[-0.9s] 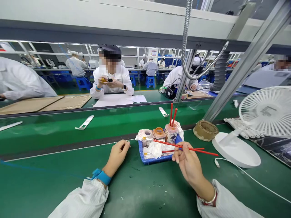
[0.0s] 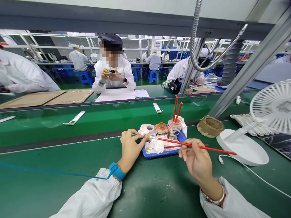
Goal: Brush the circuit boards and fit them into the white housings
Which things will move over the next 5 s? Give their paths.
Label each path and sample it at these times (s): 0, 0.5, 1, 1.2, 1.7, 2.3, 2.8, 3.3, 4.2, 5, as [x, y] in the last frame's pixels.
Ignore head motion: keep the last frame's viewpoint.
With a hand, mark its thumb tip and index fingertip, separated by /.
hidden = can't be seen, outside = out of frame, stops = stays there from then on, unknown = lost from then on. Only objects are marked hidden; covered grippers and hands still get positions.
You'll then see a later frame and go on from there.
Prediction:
red-handled paintbrush: [190, 145] [190, 144] [191, 143] [193, 143] [192, 144] [189, 144] [187, 144] [181, 143] [179, 144] [187, 146]
left hand: [145, 137]/[144, 138] [144, 137]/[144, 138] [144, 138]/[145, 138] [145, 137]/[145, 137] [145, 137]/[145, 140] [144, 137]/[144, 140] [144, 136]/[142, 138] [143, 135]/[138, 134] unknown

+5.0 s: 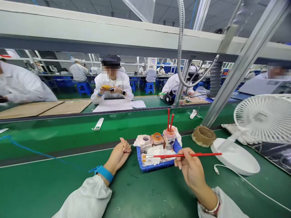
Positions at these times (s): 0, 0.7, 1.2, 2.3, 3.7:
red-handled paintbrush: [182, 156] [183, 156] [186, 155] [191, 154] [207, 153]
left hand: [124, 136]/[125, 146] [131, 142]/[128, 141] [133, 141]/[133, 143] [129, 138]/[128, 139] [157, 151]/[156, 157]
right hand: [185, 150]/[181, 155] [185, 150]/[181, 155] [190, 149]/[185, 153] [195, 148]/[190, 153] [209, 147]/[204, 151]

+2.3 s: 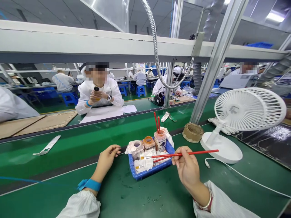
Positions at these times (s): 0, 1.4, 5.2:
red-handled paintbrush: [180, 154] [193, 151] hidden
white plastic housing: [165, 117] [165, 117] [114, 133]
green circuit board with display: [172, 119] [172, 119] [127, 124]
left hand: [119, 147]/[119, 148] [148, 157]/[148, 163] [113, 127]/[112, 125]
right hand: [182, 148]/[179, 153] [194, 145]/[190, 149] unknown

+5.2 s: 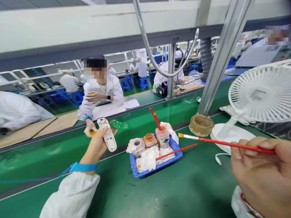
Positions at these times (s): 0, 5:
white plastic housing: [107, 134] [161, 115]
green circuit board with display: [119, 125] [157, 111]

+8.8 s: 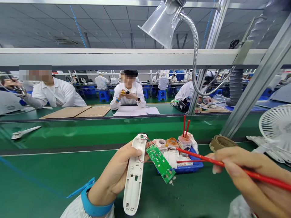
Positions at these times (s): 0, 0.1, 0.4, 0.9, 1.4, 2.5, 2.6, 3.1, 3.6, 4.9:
red-handled paintbrush: [218, 163] [221, 147] [178, 150] [182, 155] [180, 152] [175, 151] stops
white plastic housing: [135, 174] [131, 168] [126, 158] [128, 154] [138, 150] [148, 145] [147, 144] [152, 147] [153, 154] [155, 175]
green circuit board with display: [161, 163] [154, 155] [147, 145] [150, 147] [158, 155] [162, 164] [159, 163] [160, 156] [165, 157] [168, 158]
left hand: [144, 150]/[147, 141] [140, 147]/[143, 136] [132, 138]/[134, 127] [133, 136]/[124, 119] [140, 145]/[133, 123] [143, 148]/[156, 140] [143, 147]/[155, 141] [149, 151]/[159, 142] [156, 158]/[162, 147] [158, 161]/[160, 142]
right hand: [229, 155]/[225, 157] [220, 142]/[216, 146] [179, 141]/[180, 146] [184, 152]/[181, 155] [198, 150]/[201, 149] [157, 171]/[155, 152] [153, 171]/[154, 152] [155, 153]/[157, 143] [160, 149]/[156, 146] [161, 158]/[162, 135]

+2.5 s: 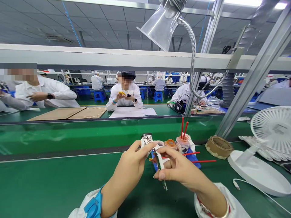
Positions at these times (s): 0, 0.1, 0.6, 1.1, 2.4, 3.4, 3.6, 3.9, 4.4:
white plastic housing: [146, 147] [146, 146] [151, 149] [152, 156] [154, 177] [158, 175] [157, 173] [158, 171] [156, 174]
green circuit board with display: [161, 167] [158, 165] [160, 158] [164, 158] [166, 160] [162, 167] [161, 167] [161, 167] [157, 168]
left hand: [143, 152]/[156, 143] [142, 151]/[155, 144] [148, 154]/[158, 144] [156, 162]/[161, 150] [158, 164]/[159, 145] [157, 155]/[152, 139] [156, 156]/[152, 140] [156, 159]/[154, 143] [160, 156]/[156, 144]
right hand: [158, 176]/[154, 155] [154, 176]/[154, 155] [155, 157]/[157, 146] [161, 153]/[156, 149] [162, 161]/[162, 137] [162, 172]/[159, 146] [162, 172]/[158, 147] [163, 170]/[159, 147] [158, 169]/[155, 147]

